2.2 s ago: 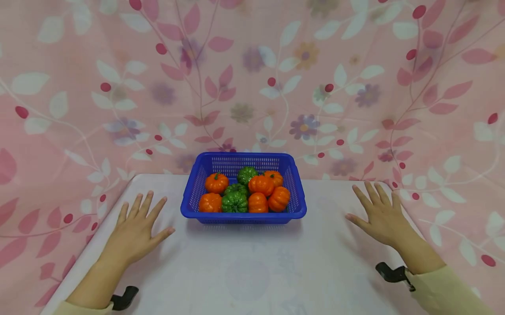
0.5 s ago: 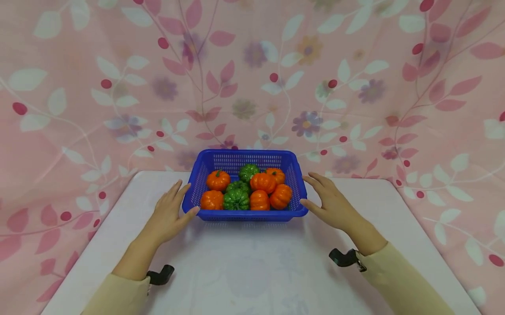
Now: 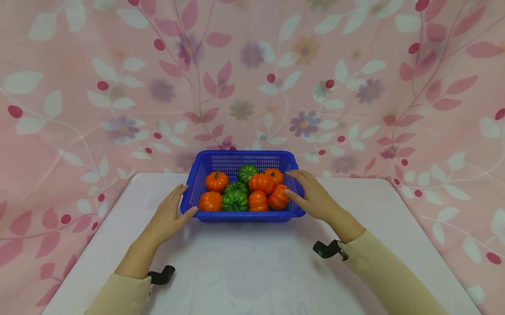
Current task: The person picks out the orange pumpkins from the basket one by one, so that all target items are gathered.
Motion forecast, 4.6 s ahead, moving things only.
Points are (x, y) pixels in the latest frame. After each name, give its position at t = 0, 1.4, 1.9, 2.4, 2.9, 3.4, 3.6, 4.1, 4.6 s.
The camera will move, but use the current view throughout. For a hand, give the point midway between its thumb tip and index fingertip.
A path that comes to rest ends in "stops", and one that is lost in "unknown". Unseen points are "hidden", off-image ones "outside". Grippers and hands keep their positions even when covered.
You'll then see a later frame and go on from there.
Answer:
small orange pumpkin: (261, 184) (261, 184) (261, 183) (261, 183) (263, 175) (277, 170) (294, 169) (323, 181) (327, 183)
right hand: (284, 183) (258, 176) (257, 180) (257, 179) (261, 169) (278, 165) (294, 165) (323, 177) (325, 181)

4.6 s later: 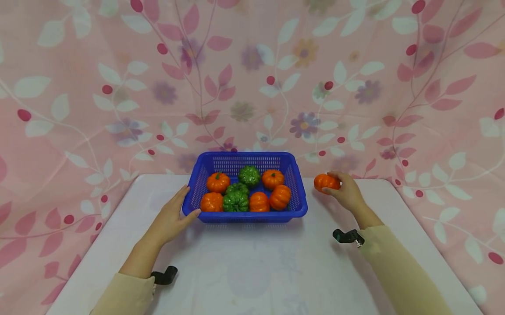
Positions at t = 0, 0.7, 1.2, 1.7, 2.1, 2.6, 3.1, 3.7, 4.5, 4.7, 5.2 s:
small orange pumpkin: (327, 183) (328, 187) (326, 190) (326, 192) (325, 195) (324, 190) stops
right hand: (325, 181) (327, 186) (327, 188) (327, 188) (325, 189) (324, 186) (322, 184) (323, 184) (319, 171) (304, 173) (266, 185)

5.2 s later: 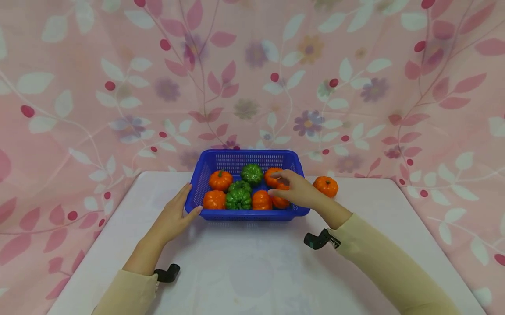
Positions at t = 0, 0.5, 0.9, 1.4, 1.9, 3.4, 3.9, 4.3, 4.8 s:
small orange pumpkin: (262, 201) (262, 201) (262, 201) (262, 200) (262, 200) (283, 176) (315, 176) (340, 181) (356, 185)
right hand: (269, 184) (255, 195) (253, 196) (255, 198) (255, 198) (281, 172) (318, 169) (345, 175) (362, 181)

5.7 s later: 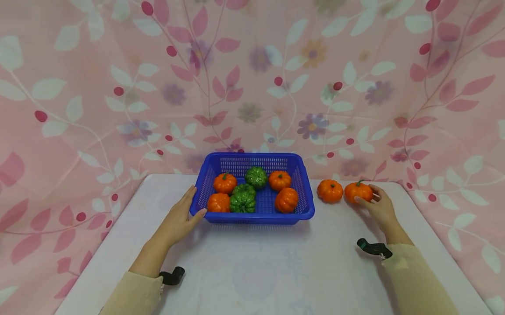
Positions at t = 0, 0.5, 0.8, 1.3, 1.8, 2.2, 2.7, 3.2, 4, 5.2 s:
right hand: (364, 190) (361, 192) (360, 192) (359, 192) (360, 193) (366, 192) (368, 180) (337, 170) (289, 184) (279, 194)

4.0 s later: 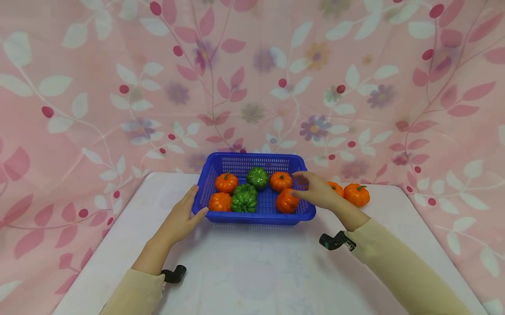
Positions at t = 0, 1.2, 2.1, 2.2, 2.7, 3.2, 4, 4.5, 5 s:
small orange pumpkin: (287, 201) (286, 200) (282, 197) (281, 195) (290, 182) (315, 179) (368, 193) (378, 201) (383, 211)
right hand: (290, 184) (280, 194) (279, 192) (279, 191) (288, 177) (317, 174) (368, 189) (380, 195) (382, 202)

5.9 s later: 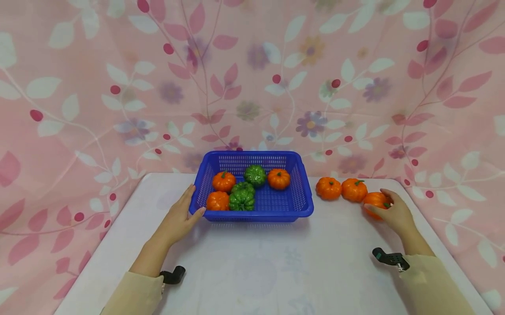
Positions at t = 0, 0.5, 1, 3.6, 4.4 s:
small orange pumpkin: (376, 205) (379, 203) (390, 193) hidden (381, 193)
right hand: (375, 197) (380, 199) (395, 191) unknown

